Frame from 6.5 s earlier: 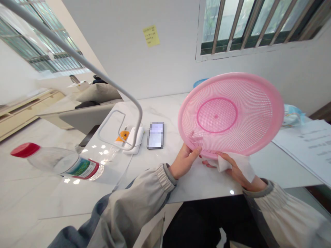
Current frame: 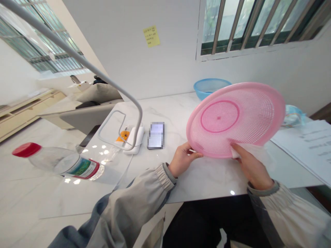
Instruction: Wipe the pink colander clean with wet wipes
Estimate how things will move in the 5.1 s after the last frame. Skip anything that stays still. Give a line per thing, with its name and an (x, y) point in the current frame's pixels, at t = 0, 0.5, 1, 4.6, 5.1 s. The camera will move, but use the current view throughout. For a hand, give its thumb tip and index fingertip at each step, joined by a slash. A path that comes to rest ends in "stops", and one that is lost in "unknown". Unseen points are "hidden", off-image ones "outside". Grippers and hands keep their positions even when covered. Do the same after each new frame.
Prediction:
pink plastic colander: (234, 120) (232, 119) (233, 116) (234, 115) (249, 109)
white wet wipe: (252, 154) (244, 155) (232, 160) (220, 163) (214, 158)
left hand: (206, 153)/(202, 150) (212, 161)/(209, 158) (215, 164)/(213, 161) (212, 166)/(204, 171) (203, 151)/(197, 160)
right hand: (232, 144)/(230, 140) (223, 145)/(219, 143) (213, 149)/(211, 149) (217, 152)/(220, 161) (225, 148)/(225, 155)

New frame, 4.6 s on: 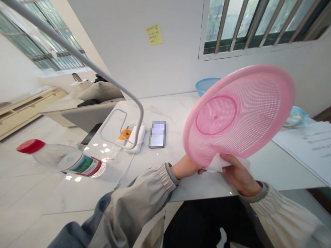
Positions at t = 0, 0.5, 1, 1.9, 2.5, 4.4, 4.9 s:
pink plastic colander: (237, 115) (252, 109) (244, 113) (266, 111) (247, 115) (247, 138) (247, 135)
white wet wipe: (221, 163) (215, 158) (217, 163) (221, 147) (210, 155) (185, 152) (190, 153)
left hand: (213, 166)/(205, 170) (204, 151)/(198, 160) (205, 146)/(209, 148) (195, 141)/(189, 137) (214, 158)/(211, 153) (202, 150)/(199, 164) (200, 148)/(198, 166)
right hand: (219, 152)/(221, 161) (227, 148)/(227, 156) (219, 152)/(217, 157) (228, 143)/(229, 145) (218, 149)/(213, 155) (267, 139)/(261, 134) (251, 137)/(253, 132)

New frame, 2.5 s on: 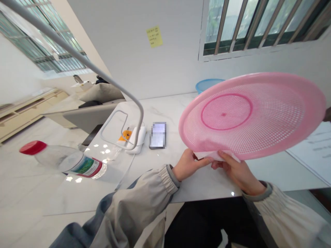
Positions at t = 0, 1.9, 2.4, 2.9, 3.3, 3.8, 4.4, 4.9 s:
pink plastic colander: (247, 115) (247, 139) (247, 135) (241, 133) (235, 132) (233, 132) (240, 137) (232, 133)
white wet wipe: (211, 156) (186, 153) (190, 154) (190, 152) (196, 152) (195, 152) (187, 151) (190, 150)
left hand: (215, 158)/(212, 153) (203, 151)/(199, 165) (201, 149)/(199, 167) (198, 148)/(200, 146) (197, 146)/(197, 142) (196, 146)/(196, 142) (196, 145)/(199, 138) (195, 145)/(196, 143)
right hand: (218, 150)/(214, 155) (268, 140)/(262, 134) (251, 137)/(253, 132) (247, 136)/(242, 134) (243, 137)/(237, 134) (239, 138)/(235, 135) (258, 137)/(260, 135) (249, 137)/(243, 131)

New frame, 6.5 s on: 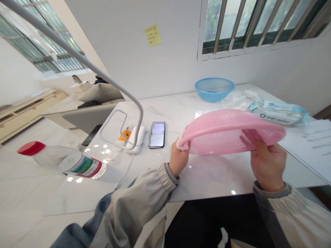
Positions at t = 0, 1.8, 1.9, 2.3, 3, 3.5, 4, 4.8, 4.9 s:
white wet wipe: (182, 145) (182, 146) (182, 146) (187, 147) (190, 152) (191, 152) (191, 150) (193, 152) (193, 152)
left hand: (191, 139)/(193, 135) (193, 140)/(190, 126) (192, 139)/(192, 129) (196, 141)/(195, 140) (198, 145)/(200, 141) (195, 145)/(196, 144) (195, 145)/(195, 143) (196, 146)/(193, 151) (197, 146)/(192, 152)
right hand: (254, 135)/(252, 132) (253, 137)/(250, 132) (252, 136)/(250, 132) (249, 136)/(245, 130) stops

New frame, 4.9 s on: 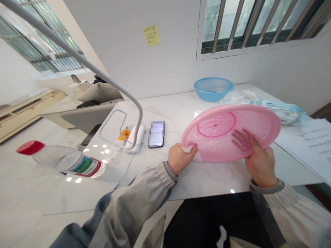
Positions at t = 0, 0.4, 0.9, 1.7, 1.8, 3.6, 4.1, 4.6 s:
pink plastic colander: (231, 133) (231, 132) (235, 132) (240, 134) (239, 134) (238, 146) (241, 144) (246, 134)
white wet wipe: (191, 152) (192, 151) (194, 153) (184, 147) (184, 147) (183, 146) (183, 147) (185, 153)
left hand: (195, 145)/(191, 151) (195, 145)/(193, 155) (200, 147)/(198, 162) (193, 144)/(189, 157) (194, 143)/(188, 157) (196, 152)/(195, 158) (199, 149)/(198, 156) (206, 150)/(203, 164)
right hand: (249, 134)/(245, 130) (249, 134)/(245, 129) (252, 135)/(246, 129) (252, 136)/(255, 132) (252, 136)/(254, 132) unknown

